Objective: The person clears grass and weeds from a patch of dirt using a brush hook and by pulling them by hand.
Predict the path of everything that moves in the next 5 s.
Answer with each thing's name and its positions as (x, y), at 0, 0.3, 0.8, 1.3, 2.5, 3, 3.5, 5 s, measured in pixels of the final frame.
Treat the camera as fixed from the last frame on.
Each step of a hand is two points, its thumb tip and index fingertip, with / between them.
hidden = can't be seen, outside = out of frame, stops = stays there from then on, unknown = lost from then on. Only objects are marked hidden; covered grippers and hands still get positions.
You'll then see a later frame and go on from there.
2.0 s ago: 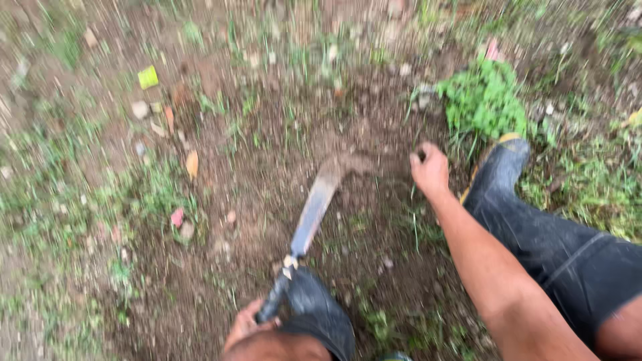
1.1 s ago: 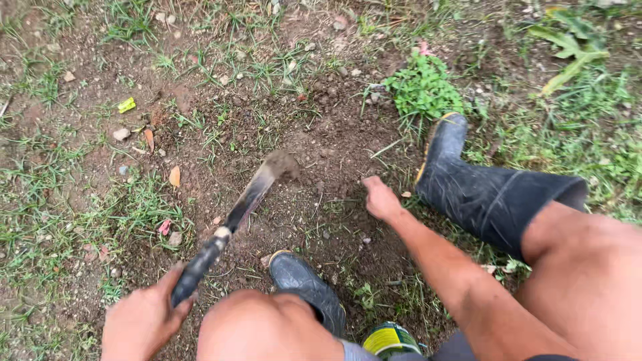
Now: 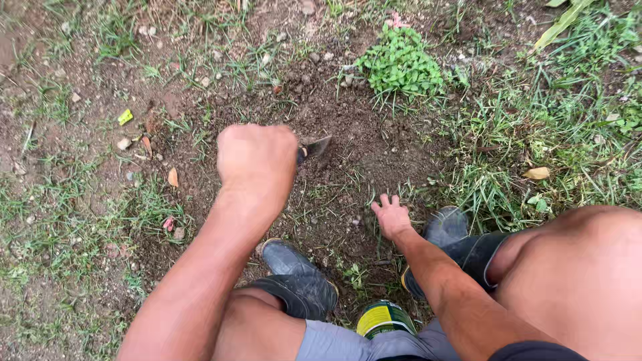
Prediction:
brush hook with black handle: (309, 150) (305, 150) (235, 155) (219, 167) (218, 164) (214, 160) (230, 171) (235, 216)
bunch of grass clippings: (389, 206) (380, 171) (339, 166) (360, 183) (334, 211) (350, 227) (387, 190) outside
left hand: (272, 150)/(274, 153) (264, 134)/(263, 137) (185, 200)/(167, 186) (178, 181)/(182, 182) (163, 171)/(165, 169) (163, 166)/(160, 157) (186, 149)/(181, 142) (209, 221)/(183, 210)
right hand: (386, 221)/(374, 203) (379, 166)/(377, 150) (348, 173)/(335, 157) (369, 187)/(370, 166) (348, 205)/(340, 194) (356, 230)/(354, 211) (390, 201)/(391, 192) outside

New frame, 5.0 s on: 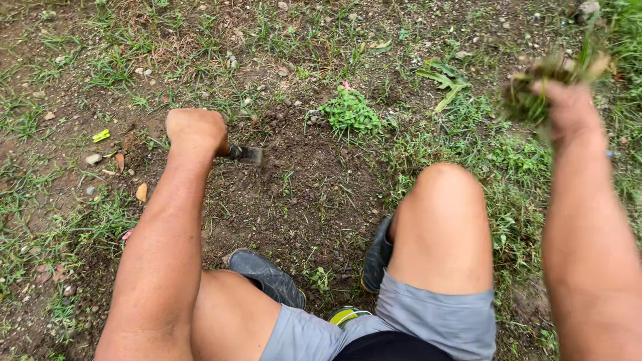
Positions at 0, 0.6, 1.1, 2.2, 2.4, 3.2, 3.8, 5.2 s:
brush hook with black handle: (241, 153) (248, 154) (255, 158) (347, 108) (358, 106) (369, 113) (352, 100) (382, 51)
green and yellow tin can: (349, 317) (349, 317) (349, 317) (349, 317) (349, 317) (349, 317) (365, 294) hidden
left hand: (224, 151)/(207, 144) (226, 158)/(212, 150) (226, 176)/(213, 164) (329, 100)/(323, 72) (212, 212)/(197, 200) (316, 202)/(315, 195) (375, 289)/(360, 290) (379, 243)/(371, 253)
right hand: (522, 93)/(525, 78) (502, 133)/(516, 130) (424, 70)/(424, 65) (336, 122)/(332, 105) (349, 118)/(340, 98) (360, 110)/(369, 100) (348, 116)/(354, 95) (375, 64)/(365, 47)

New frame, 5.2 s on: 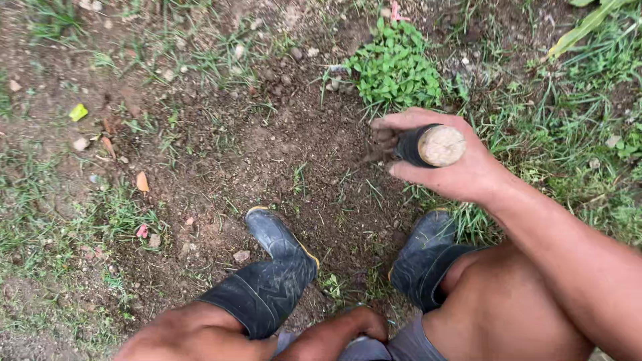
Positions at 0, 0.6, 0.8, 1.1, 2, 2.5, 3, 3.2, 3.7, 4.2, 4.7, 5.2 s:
brush hook with black handle: (413, 146) (394, 181) (390, 199) (390, 226) (268, 288) (245, 255) (273, 241) (276, 234) (287, 224) (300, 202) (300, 189) (281, 217)
clump of leafy green weeds: (397, 68) (397, 68) (397, 68) (397, 68) (397, 68) (397, 68) (397, 68) (397, 68) (382, 116) (389, 107) (392, 85) (396, 112)
left hand: outside/(367, 359) outside/(399, 355) outside/(399, 356) (421, 334)/(411, 314) (194, 302)/(188, 280) (188, 288)/(175, 270) (223, 311)/(219, 298) (231, 308)/(224, 288) (248, 285)/(240, 279) (252, 265)/(242, 260) (255, 257)/(249, 253) (248, 257)/(240, 253)
right hand: (394, 178)/(376, 131) (379, 205)/(353, 165) (375, 224)/(346, 182) (377, 237)/(349, 197) (346, 243)/(344, 183) (394, 223)/(396, 166) (382, 183)/(382, 158) (363, 172)/(370, 148) (375, 146)/(396, 126) (398, 129)/(398, 117) (400, 125)/(398, 114) (406, 123)/(402, 109)

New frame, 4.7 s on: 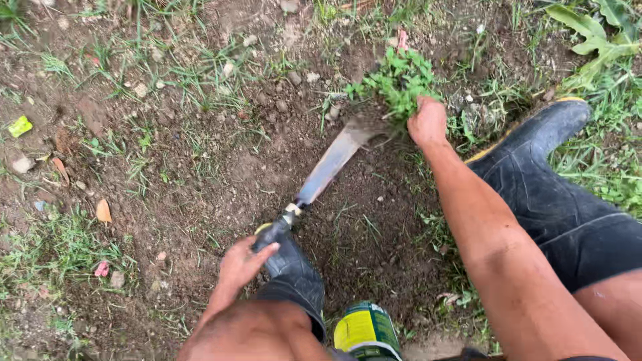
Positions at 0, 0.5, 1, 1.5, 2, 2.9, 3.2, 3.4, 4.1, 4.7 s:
brush hook with black handle: (314, 183) (295, 214) (317, 184) (299, 184) (295, 216) (275, 207) (304, 169) (281, 203) (273, 212) (298, 210)
clump of leafy green weeds: (401, 82) (403, 109) (407, 87) (410, 86) (435, 98) (394, 134) (404, 129) (415, 137) (448, 129) (467, 176)
left hand: (270, 256)/(258, 253) (263, 256)/(249, 253) (273, 243)/(255, 233) (276, 232)/(257, 222) (254, 276)/(244, 276) (244, 268)/(230, 268) (272, 244)/(260, 245) (250, 265)/(238, 265) (239, 281)/(227, 276) (243, 273)/(231, 266)
right hand: (416, 121)/(414, 111) (422, 120)/(418, 106) (417, 120)/(417, 112) (423, 113)/(426, 100) (460, 115)/(456, 111) (382, 123)/(382, 106) (411, 116)/(412, 102) (418, 116)/(421, 105) (403, 148)/(418, 116) (445, 167)/(455, 156)

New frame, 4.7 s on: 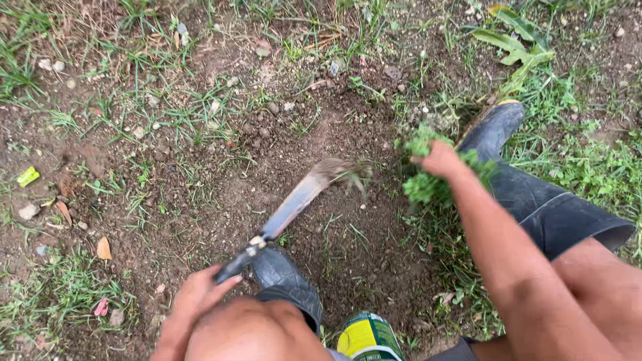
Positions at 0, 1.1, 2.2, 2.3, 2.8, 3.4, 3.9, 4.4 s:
brush hook with black handle: (282, 217) (299, 209) (258, 232) (258, 229) (262, 229) (240, 244) (229, 243) (249, 265)
clump of leafy green weeds: (437, 170) (425, 184) (391, 197) (381, 201) (383, 130) (396, 190) (353, 261) (414, 223)
left hand: (233, 282)/(220, 278) (272, 247)/(261, 243) (215, 297)/(207, 297) (224, 299)/(219, 305) (233, 305)/(230, 307) (212, 333)/(202, 328) (204, 340)/(196, 329) (164, 360)/(168, 335)
right hand: (414, 163)/(423, 152) (410, 165)/(419, 152) (370, 198)/(369, 179) (364, 187)/(366, 176) (360, 132)/(351, 114) (374, 187)/(367, 169) (357, 246)/(336, 227) (397, 229)/(394, 212)

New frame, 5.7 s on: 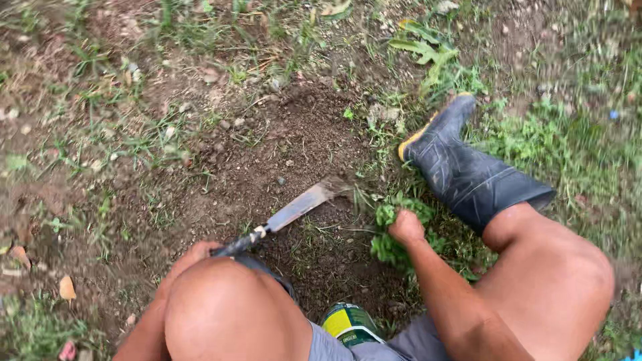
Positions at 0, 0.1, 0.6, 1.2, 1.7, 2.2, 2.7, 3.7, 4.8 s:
brush hook with black handle: (285, 216) (290, 199) (314, 186) (289, 166) (258, 182) (266, 194) (236, 218) (229, 212) (198, 246)
clump of leafy green weeds: (403, 231) (400, 208) (400, 194) (396, 168) (397, 140) (379, 206) (404, 123) (549, 93) hidden
left hand: (247, 247)/(240, 239) (244, 241)/(236, 229) (260, 225)/(252, 221) (256, 206)/(245, 202) (212, 236)/(196, 229) (210, 248)/(203, 230) (177, 291)/(157, 270) (168, 260)/(163, 255) (156, 337)/(137, 310)
right hand: (393, 227)/(396, 216) (395, 212)/(400, 195) (398, 179)/(406, 160) (391, 163)/(397, 146) (381, 143)/(386, 127) (373, 201)/(371, 180) (390, 124)/(393, 101) (534, 115)/(530, 78) (400, 179)/(397, 162)

